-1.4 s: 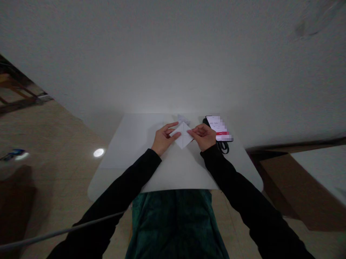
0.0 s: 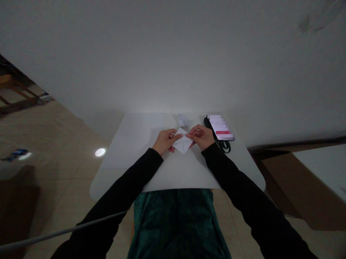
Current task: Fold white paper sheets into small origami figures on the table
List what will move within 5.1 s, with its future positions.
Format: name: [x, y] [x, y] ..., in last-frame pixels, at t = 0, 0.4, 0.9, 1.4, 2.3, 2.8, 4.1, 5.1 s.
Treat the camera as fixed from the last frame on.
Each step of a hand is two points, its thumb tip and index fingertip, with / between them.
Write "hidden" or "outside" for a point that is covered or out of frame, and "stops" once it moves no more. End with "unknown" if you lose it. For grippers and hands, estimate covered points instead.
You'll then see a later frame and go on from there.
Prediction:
white folded origami paper: [183, 141] [186, 135] [188, 132] [188, 131] [181, 138] [180, 138] [180, 134] [181, 131]
left hand: [183, 135]/[182, 138] [182, 134]/[182, 133] [180, 132]/[179, 126] [178, 130]/[177, 130] [183, 138]/[182, 135] [182, 138]/[182, 132] [178, 132]/[175, 129] [178, 135]/[179, 137]
right hand: [186, 135]/[192, 134] [191, 131]/[196, 130] [195, 127]/[201, 127] [195, 127]/[200, 128] [185, 136]/[189, 131] [185, 137]/[186, 136] [184, 139]/[180, 135] [185, 137]/[184, 137]

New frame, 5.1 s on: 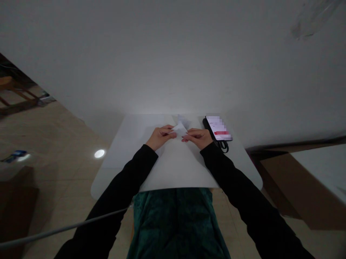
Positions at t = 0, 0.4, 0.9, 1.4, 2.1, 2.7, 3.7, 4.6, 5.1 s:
left hand: [178, 135]/[178, 137] [176, 129]/[174, 132] [181, 135]/[180, 132] [181, 135]/[181, 136] [182, 135]/[182, 135] [181, 134]/[181, 137] [179, 133]/[173, 125] [176, 130]/[173, 129] [175, 129]/[172, 130]
right hand: [184, 137]/[183, 137] [186, 131]/[188, 133] [183, 134]/[187, 135] [183, 134]/[190, 133] [185, 133]/[191, 132] [186, 132]/[188, 132] stops

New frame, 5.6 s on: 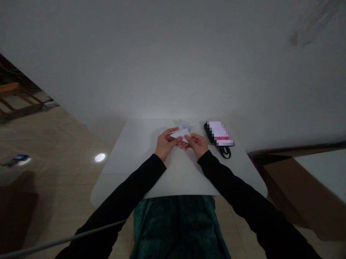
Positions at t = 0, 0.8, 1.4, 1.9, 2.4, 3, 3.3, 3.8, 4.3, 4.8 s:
white folded origami paper: [182, 135] [183, 136] [185, 138] [184, 138] [183, 140] [183, 137] [181, 139] [182, 142] [181, 143] [181, 144]
left hand: [183, 138]/[179, 130] [182, 140]/[179, 134] [181, 138]/[181, 139] [181, 138]/[179, 142] [181, 140]/[180, 142] [183, 144]/[182, 125] [184, 142]/[185, 131] [186, 147]/[187, 134] [186, 146]/[188, 137] [181, 139]/[183, 147]
right hand: [186, 136]/[185, 140] [185, 137]/[185, 140] [183, 143]/[184, 145] [184, 142]/[186, 147] [182, 143]/[184, 149] [185, 138]/[184, 144] [183, 137]/[181, 147] [180, 144]/[184, 143] [182, 140]/[183, 141] [182, 139]/[181, 142]

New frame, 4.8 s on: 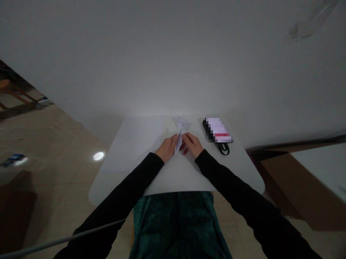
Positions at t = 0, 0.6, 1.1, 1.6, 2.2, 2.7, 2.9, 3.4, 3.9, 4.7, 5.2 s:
left hand: [179, 136]/[181, 144] [180, 138]/[183, 128] [175, 135]/[180, 132] [183, 144]/[184, 133] [182, 142]/[184, 136] [180, 137]/[181, 137] [179, 136]/[178, 140] [182, 138]/[181, 137] [184, 142]/[180, 142] [180, 141]/[181, 139] [181, 144]/[181, 142]
right hand: [180, 136]/[180, 139] [186, 138]/[185, 133] [183, 139]/[184, 135] [181, 137]/[186, 137] [181, 138]/[183, 140] [180, 139]/[179, 139] [178, 141]/[180, 140] [183, 136]/[183, 138] [182, 137]/[182, 138] [186, 140]/[184, 140] [182, 141]/[182, 140]

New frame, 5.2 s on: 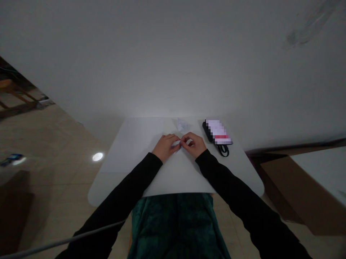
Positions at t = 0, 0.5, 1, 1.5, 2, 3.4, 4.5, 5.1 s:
white folded origami paper: [178, 145] [177, 148] [176, 150] [178, 150] [176, 150] [173, 151] stops
left hand: [181, 145]/[181, 144] [177, 150]/[177, 147] [177, 152]/[176, 149] [172, 153]/[171, 149] [176, 154]/[171, 148] [169, 156]/[166, 151] [167, 150]/[166, 151] [167, 151]/[166, 153]
right hand: [182, 143]/[182, 142] [180, 150]/[184, 149] [180, 149]/[181, 149] [185, 148]/[180, 148] [178, 152]/[180, 149] [175, 153]/[177, 152] [175, 149]/[176, 148] [179, 146]/[178, 149]

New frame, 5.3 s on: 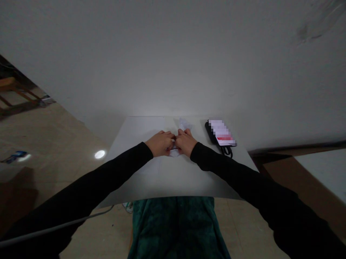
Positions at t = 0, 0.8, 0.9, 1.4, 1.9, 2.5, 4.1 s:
white folded origami paper: [175, 150] [175, 150] [175, 149] [175, 153] [175, 152] [176, 153] [178, 139]
left hand: [170, 151]/[168, 152] [169, 151]/[168, 153] [169, 152]/[168, 153] [169, 157]/[168, 157] [175, 155]/[172, 152] [174, 156]/[174, 153] [174, 135]/[173, 132]
right hand: [178, 146]/[177, 149] [180, 146]/[180, 148] [179, 146]/[180, 149] [176, 148]/[179, 151] [178, 149]/[180, 150] [177, 149]/[181, 152] [182, 137]/[183, 137]

